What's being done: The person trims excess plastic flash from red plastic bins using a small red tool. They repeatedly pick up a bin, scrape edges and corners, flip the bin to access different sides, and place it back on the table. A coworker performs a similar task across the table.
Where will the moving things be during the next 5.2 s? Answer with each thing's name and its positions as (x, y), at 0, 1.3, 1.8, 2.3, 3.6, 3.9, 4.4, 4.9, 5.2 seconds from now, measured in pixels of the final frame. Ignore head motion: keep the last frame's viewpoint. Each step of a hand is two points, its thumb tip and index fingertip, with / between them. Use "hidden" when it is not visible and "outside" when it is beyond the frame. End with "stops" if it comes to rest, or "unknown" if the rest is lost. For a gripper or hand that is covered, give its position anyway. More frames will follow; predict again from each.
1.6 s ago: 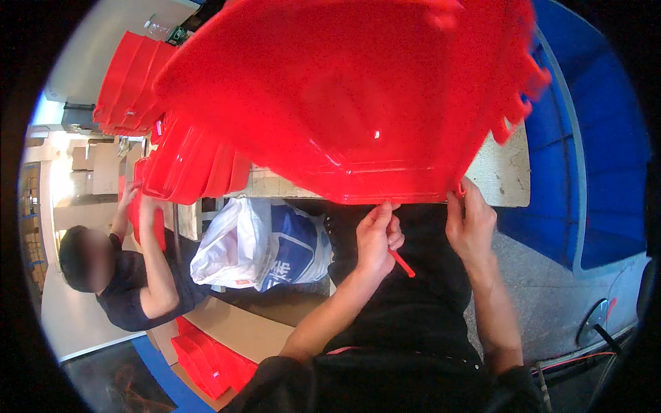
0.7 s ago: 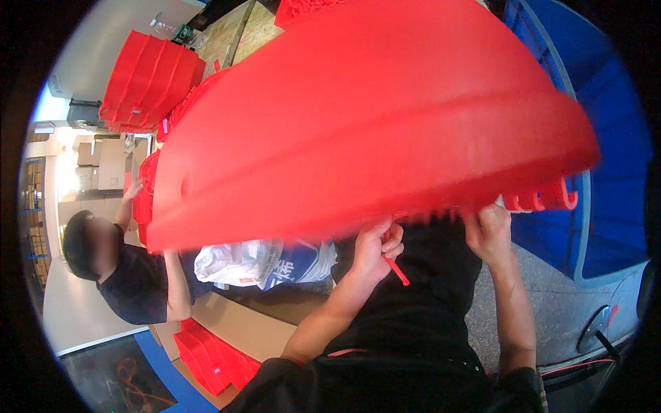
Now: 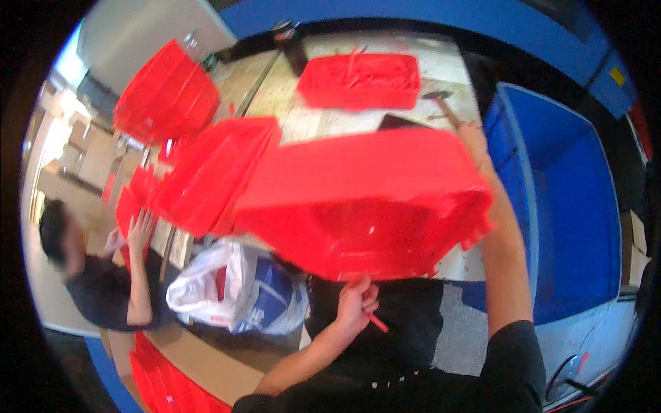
red plastic toolbox lid: (364, 206) (406, 192) (405, 203) (400, 230) (351, 207) (354, 196) (348, 248) (365, 256) (363, 253)
wooden-handled hammer: (450, 114) (412, 289) (503, 323) (477, 185) (475, 190) stops
yellow-handled trimming knife: hidden hidden hidden hidden (455, 204) (454, 199) (453, 237) (439, 240) (430, 235)
left hand: (366, 274)/(367, 279) (374, 274)/(375, 274) (368, 270)/(376, 277) (356, 297)/(359, 306) (391, 182)/(395, 174) (393, 161)/(401, 156) (370, 206)/(374, 191) (405, 226)/(414, 205) (400, 221)/(411, 203)
right hand: (462, 132)/(465, 128) (418, 320)/(426, 305) (467, 334)/(467, 323) (478, 209)/(486, 200) (448, 259)/(448, 251) (441, 226)/(453, 213) (449, 250)/(446, 245) (441, 247)/(434, 252) (431, 240)/(425, 251)

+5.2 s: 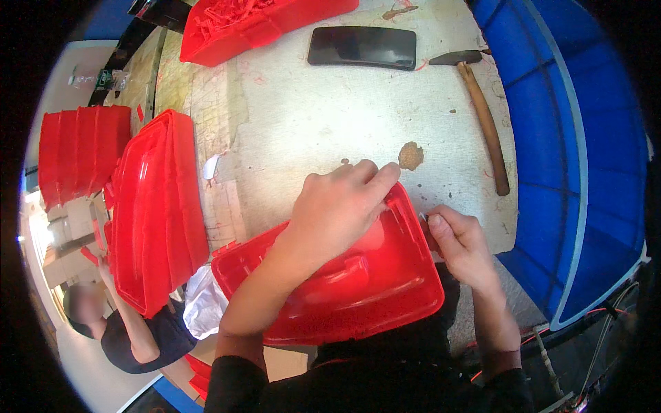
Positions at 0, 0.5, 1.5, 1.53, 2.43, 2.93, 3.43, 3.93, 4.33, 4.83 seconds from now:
red plastic toolbox lid: (336, 271) (340, 273) (329, 282) (331, 284) (338, 280) (318, 219) (322, 215) (324, 216) (325, 215) (330, 236)
yellow-handled trimming knife: (429, 225) (423, 223) (431, 227) (432, 227) (465, 288) (468, 266) (442, 207) (440, 221) (410, 318) (453, 181)
left hand: (379, 200)/(389, 170) (372, 196)/(383, 176) (382, 190)/(385, 178) (383, 189)/(386, 177) (374, 183)/(385, 168) (208, 228)/(200, 217) (385, 151)/(365, 139) (386, 148)/(367, 141) (386, 146)/(367, 136) (391, 153)/(368, 149)
right hand: (430, 219)/(424, 231) (424, 216)/(425, 230) (443, 228)/(451, 231) (444, 229)/(452, 233) (469, 287)/(472, 288) (469, 255)/(456, 260) (442, 196)/(431, 218) (437, 215)/(428, 239) (417, 308)/(420, 309) (460, 183)/(468, 196)

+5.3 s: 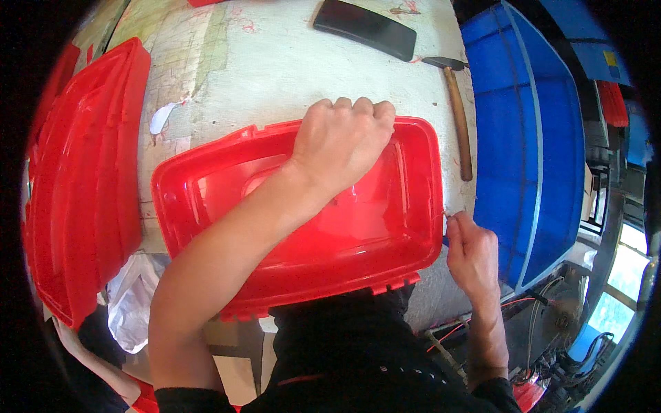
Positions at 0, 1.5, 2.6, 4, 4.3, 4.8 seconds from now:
red plastic toolbox lid: (308, 215) (309, 214) (310, 213) (308, 199) (293, 201) (260, 199)
yellow-handled trimming knife: (449, 218) (448, 251) (447, 249) (440, 246) (396, 226) (384, 289)
left hand: (375, 125)/(365, 120) (387, 126)/(367, 120) (386, 124)/(367, 118) (350, 114)/(322, 111) (323, 113)/(307, 89) (169, 177)/(160, 155)
right hand: (450, 219)/(453, 229) (451, 253)/(455, 263) (450, 254)/(454, 265) (441, 251)/(447, 240) (412, 234)/(413, 232) (390, 281)/(382, 272)

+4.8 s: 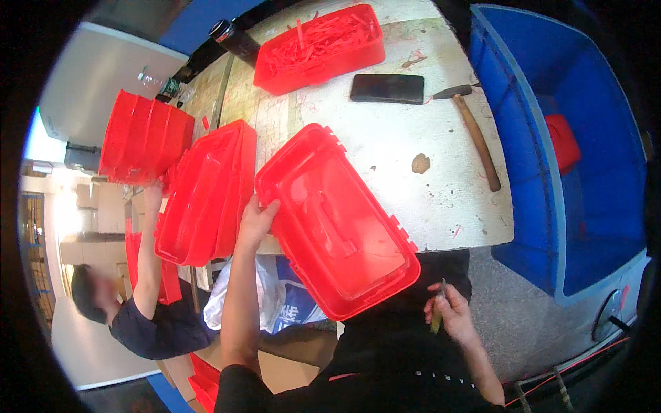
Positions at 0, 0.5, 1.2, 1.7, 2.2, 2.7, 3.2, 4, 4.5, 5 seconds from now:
red plastic toolbox lid: (336, 222) (323, 222) (323, 222) (322, 227) (325, 234) (331, 176) (370, 254) (359, 263) (335, 287) (327, 333)
yellow-handled trimming knife: (439, 307) (459, 174) stops
red plastic carry handle: hidden hidden hidden hidden (278, 354) (547, 254) (425, 264) (413, 287) (399, 305) (397, 335)
left hand: (274, 205)/(269, 192) (266, 249)/(269, 252) (284, 287)/(284, 289) (240, 306)/(238, 306) (265, 349)/(263, 341) (313, 216)/(316, 200) (306, 239)/(337, 224) (204, 175)/(255, 192) (360, 214)/(376, 222) (306, 262)/(318, 261)
right hand: (440, 296)/(435, 288) (461, 181)/(460, 166) (456, 263)/(453, 256) (382, 303)/(374, 294) (301, 357)/(276, 339) (547, 266)/(531, 259) (420, 265)/(417, 271) (417, 300)/(405, 301) (397, 322)/(402, 317) (386, 344)/(397, 332)

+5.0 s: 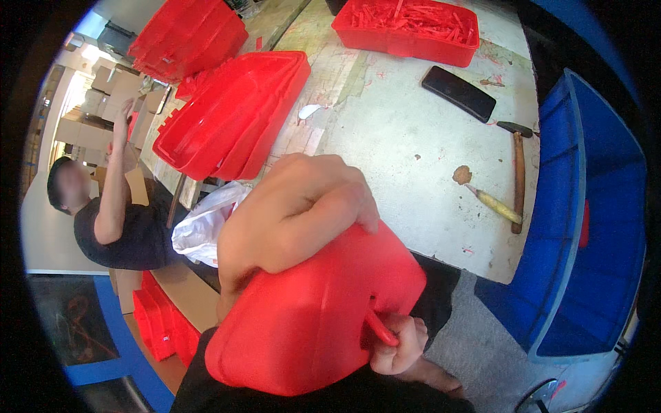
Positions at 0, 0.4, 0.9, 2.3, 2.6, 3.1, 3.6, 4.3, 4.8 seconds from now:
red plastic toolbox lid: (320, 305) (347, 319) (339, 326) (331, 239) (332, 236) (333, 241) (330, 240) stops
yellow-handled trimming knife: (496, 205) (496, 205) (496, 205) (481, 199) (433, 261) (391, 266) (396, 266) (396, 263) (394, 289)
red plastic carry handle: (382, 330) (360, 344) (385, 344) (387, 254) (390, 253) (357, 258) (368, 266) stops
left hand: (354, 219)/(357, 224) (345, 269)/(355, 252) (396, 244)/(395, 236) (283, 220)/(310, 190) (284, 218)/(310, 194) (291, 212)/(320, 194) (300, 232)/(329, 206) (300, 234)/(327, 203) (301, 238)/(328, 206)
right hand: (368, 336)/(382, 328) (347, 351)/(368, 339) (359, 362)/(382, 358) (483, 205)/(488, 196) (422, 276)/(422, 270) (391, 273)/(396, 269) (395, 271)/(401, 274) (394, 270)/(401, 273) (396, 290)/(399, 297)

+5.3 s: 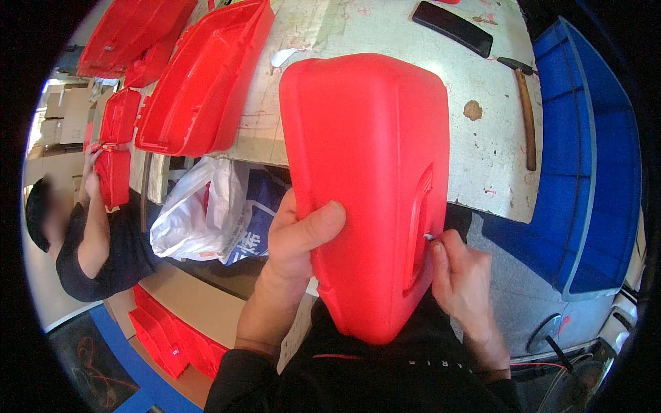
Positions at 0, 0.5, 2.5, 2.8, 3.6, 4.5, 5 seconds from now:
red plastic toolbox lid: (365, 194) (318, 173) (104, 13) (104, 13) (104, 13) hidden hidden
red plastic toolbox lid: (203, 77) (203, 77) (371, 120) (355, 125) (334, 94) (363, 128) (416, 188)
yellow-handled trimming knife: (431, 239) (431, 251) hidden (491, 118) (491, 118) (491, 118) hidden
red plastic carry handle: (416, 232) (392, 243) hidden hidden hidden hidden hidden
thin red plastic strip: hidden hidden hidden hidden outside (502, 218) (441, 93)
left hand: (324, 211)/(343, 163) (225, 227)/(231, 140) (251, 164)/(266, 167) (261, 160)/(256, 146) (333, 76)/(337, 54) (447, 97)/(461, 76) (409, 90)/(403, 72)
right hand: (433, 248)/(438, 253) (418, 242)/(430, 232) (444, 189)/(430, 151) (488, 26)/(487, 36) outside (512, 232)/(510, 222) (451, 107)/(456, 97)

